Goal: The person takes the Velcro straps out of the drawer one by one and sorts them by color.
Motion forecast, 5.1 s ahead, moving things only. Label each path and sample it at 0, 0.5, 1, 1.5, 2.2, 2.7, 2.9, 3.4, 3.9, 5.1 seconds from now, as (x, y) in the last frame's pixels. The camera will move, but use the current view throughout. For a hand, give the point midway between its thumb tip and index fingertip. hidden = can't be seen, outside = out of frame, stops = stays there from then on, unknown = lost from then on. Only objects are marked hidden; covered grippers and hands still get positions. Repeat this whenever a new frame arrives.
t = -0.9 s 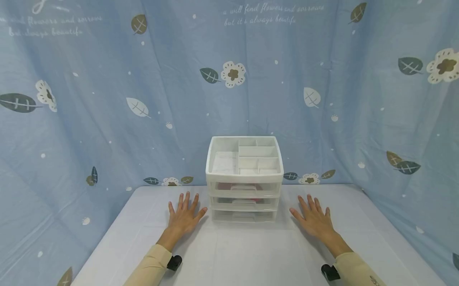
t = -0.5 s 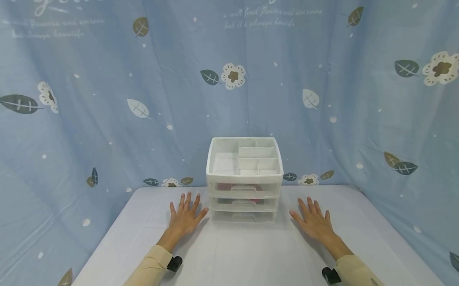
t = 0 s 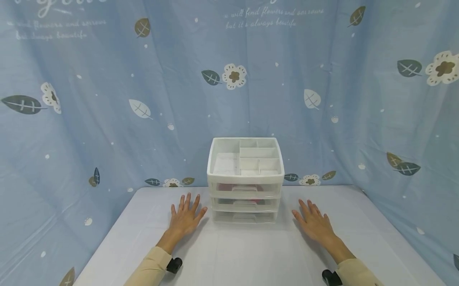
clear plastic drawer: (245, 189) (245, 189) (245, 189) (245, 189) (245, 189) (247, 187) (247, 188) (247, 191) (248, 197) (247, 205)
left hand: (200, 204) (200, 195) (200, 169) (206, 157) (208, 158) stops
right hand: (297, 209) (284, 214) (256, 204) (245, 195) (247, 191) (249, 189) (249, 189) (248, 194) (250, 202) (251, 214)

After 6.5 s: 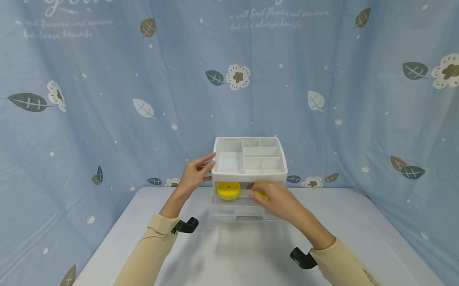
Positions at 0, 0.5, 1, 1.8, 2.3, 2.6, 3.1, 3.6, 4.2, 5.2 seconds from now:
yellow Velcro strap roll: (263, 190) (261, 191) (262, 192) (263, 197) (263, 198) (263, 198) (263, 198) (264, 195) (277, 190) (302, 197)
right hand: (247, 195) (246, 192) (250, 196) (254, 202) (254, 202) (254, 202) (253, 201) (250, 199) (267, 190) (294, 197)

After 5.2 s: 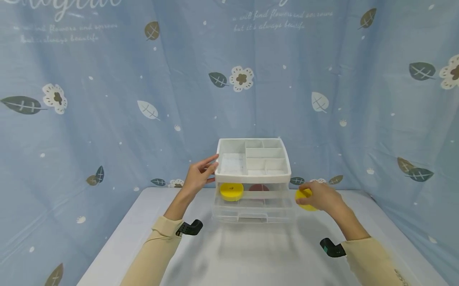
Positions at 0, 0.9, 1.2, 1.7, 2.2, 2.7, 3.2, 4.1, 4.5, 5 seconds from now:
yellow Velcro strap roll: (306, 199) (300, 203) stops
right hand: (299, 199) (298, 204) (296, 204) (296, 204) (297, 204) (295, 204) (293, 205) (292, 195) (291, 185) (292, 181)

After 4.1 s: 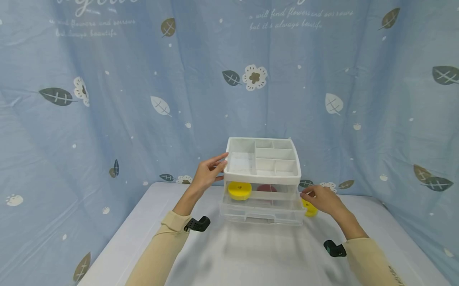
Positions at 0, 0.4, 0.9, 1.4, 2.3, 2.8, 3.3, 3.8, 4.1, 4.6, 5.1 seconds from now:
right hand: (301, 198) (301, 187) (302, 184) (272, 184) (233, 194) (232, 194) (232, 199) stops

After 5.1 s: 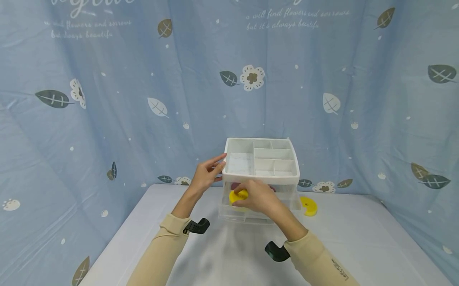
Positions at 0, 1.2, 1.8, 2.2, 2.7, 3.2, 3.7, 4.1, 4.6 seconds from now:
yellow Velcro strap roll: (240, 197) (247, 195) (262, 192) (290, 190) (321, 196) (327, 203) stops
right hand: (232, 201) (239, 199) (256, 194) (283, 189) (314, 195) (324, 203) (327, 207) stops

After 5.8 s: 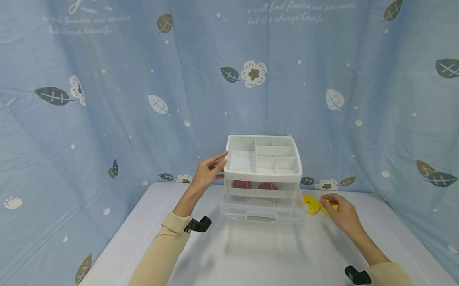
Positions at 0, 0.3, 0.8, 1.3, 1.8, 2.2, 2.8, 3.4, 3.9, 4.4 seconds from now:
right hand: (323, 201) (316, 191) (303, 194) (286, 208) (263, 224) (261, 219) (263, 215) (263, 215) (263, 213) (264, 209)

